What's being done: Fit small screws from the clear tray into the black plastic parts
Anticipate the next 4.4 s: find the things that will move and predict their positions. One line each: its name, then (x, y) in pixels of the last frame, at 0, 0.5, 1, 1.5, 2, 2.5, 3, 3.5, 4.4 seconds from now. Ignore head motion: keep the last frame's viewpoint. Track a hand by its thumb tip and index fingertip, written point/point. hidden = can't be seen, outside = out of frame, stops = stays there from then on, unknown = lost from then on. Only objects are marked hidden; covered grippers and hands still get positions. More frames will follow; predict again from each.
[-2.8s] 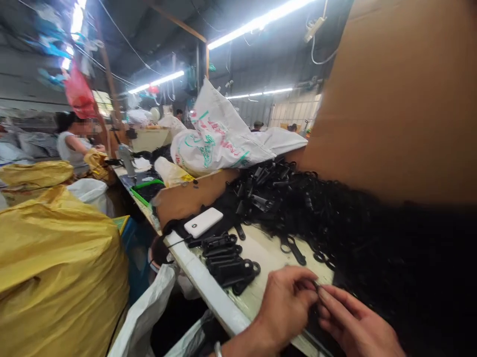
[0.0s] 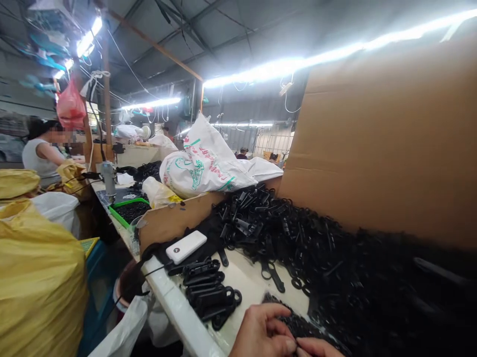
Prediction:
left hand: (295, 350)/(282, 312) outside/(291, 325) outside/(299, 329) outside/(304, 333) outside/(310, 340) outside/(311, 343) outside/(310, 345) outside/(312, 347) outside

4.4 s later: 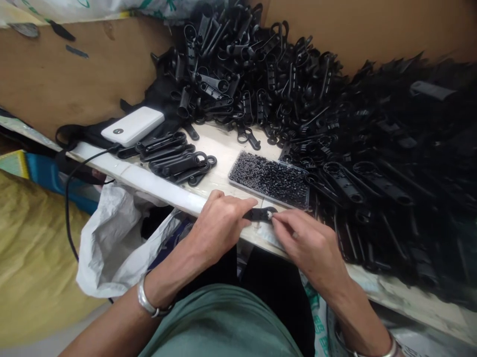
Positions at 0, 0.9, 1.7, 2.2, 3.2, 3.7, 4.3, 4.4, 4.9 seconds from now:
black plastic part with ring end: (257, 214) (256, 210) (273, 207) (253, 205) (265, 220) (265, 219) (262, 219) (262, 219) (252, 199)
left hand: (249, 222)/(256, 210) (251, 219)/(253, 212) (261, 228)/(269, 221) (237, 208)/(243, 207) (258, 224)/(263, 221) (257, 222)/(263, 218) (256, 223)/(260, 219) (256, 222)/(260, 219) (244, 207)/(246, 206)
right hand: (278, 220)/(273, 222) (271, 214)/(267, 217) (297, 219)/(292, 219) (277, 213)/(270, 212) (281, 220)/(266, 216) (287, 220)/(269, 219) (278, 219)/(266, 222) (277, 219)/(265, 223) (295, 200)/(285, 196)

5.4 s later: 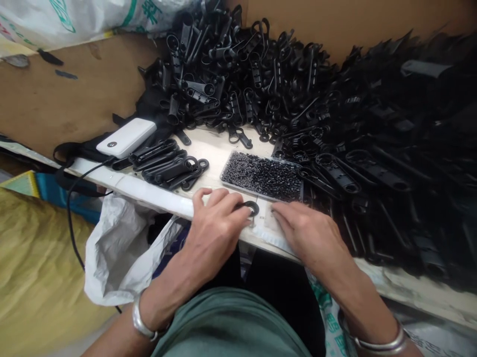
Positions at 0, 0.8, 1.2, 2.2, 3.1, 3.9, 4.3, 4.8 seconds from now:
black plastic part with ring end: (247, 208) hidden hidden (219, 209) (256, 220) (251, 220) (255, 217) (247, 218)
left hand: (248, 217)/(249, 218) (275, 220)/(282, 223) (276, 220)/(284, 230) (270, 222)/(275, 230) (245, 228)/(252, 225) (244, 227)/(252, 223) (242, 226)/(256, 224) (236, 231)/(254, 234)
right hand: (282, 215)/(272, 212) (289, 222)/(290, 217) (284, 224)/(282, 220) (281, 232)/(270, 225) (281, 228)/(277, 229) (265, 225)/(270, 238) (266, 226)/(265, 234) (267, 221)/(274, 237)

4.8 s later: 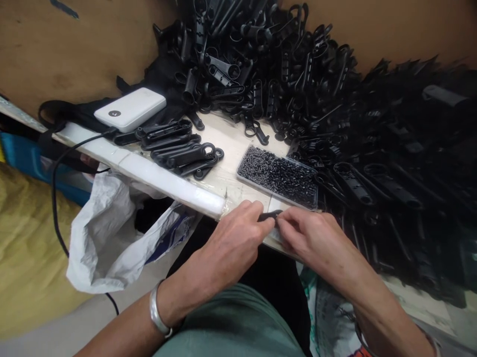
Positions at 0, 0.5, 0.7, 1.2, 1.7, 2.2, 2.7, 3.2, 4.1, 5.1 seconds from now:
black plastic part with ring end: (268, 216) (268, 216) (268, 216) (271, 214) (268, 215) (270, 216) (271, 217) (287, 220) (294, 201) hidden
left hand: (251, 228)/(269, 233) (253, 231)/(268, 235) (254, 232)/(265, 239) (257, 226)/(268, 229) (253, 226)/(269, 228) (252, 223)/(265, 227) (251, 225)/(273, 226) (260, 230)/(293, 227) (272, 223)/(297, 209) (232, 217)/(255, 204)
right hand: (284, 222)/(292, 239) (289, 225)/(287, 235) (298, 232)/(283, 235) (290, 227)/(288, 238) (286, 222)/(286, 233) (289, 228)/(278, 233) (300, 224)/(291, 221) (311, 221)/(297, 208) (315, 196)/(303, 174) outside

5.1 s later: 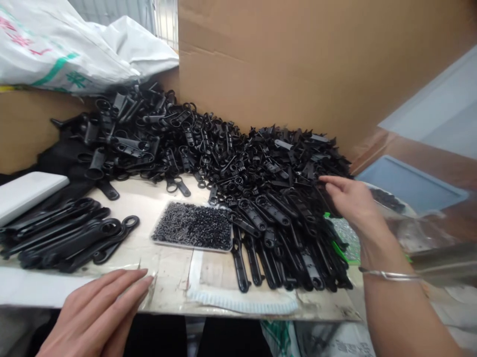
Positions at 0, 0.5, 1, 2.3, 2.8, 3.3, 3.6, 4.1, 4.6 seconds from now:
black plastic part with ring end: hidden hidden hidden (166, 270) (150, 278) stops
small screw: hidden hidden hidden hidden hidden (224, 234) (221, 233) (217, 261) (223, 254)
left hand: (136, 307)/(155, 281) (88, 267)/(101, 261) (83, 241)/(97, 228) (164, 257)/(171, 259) (185, 234)/(189, 243) (206, 234)/(210, 242) (220, 238)/(222, 246) (211, 264)/(217, 275) (168, 226)/(163, 238)

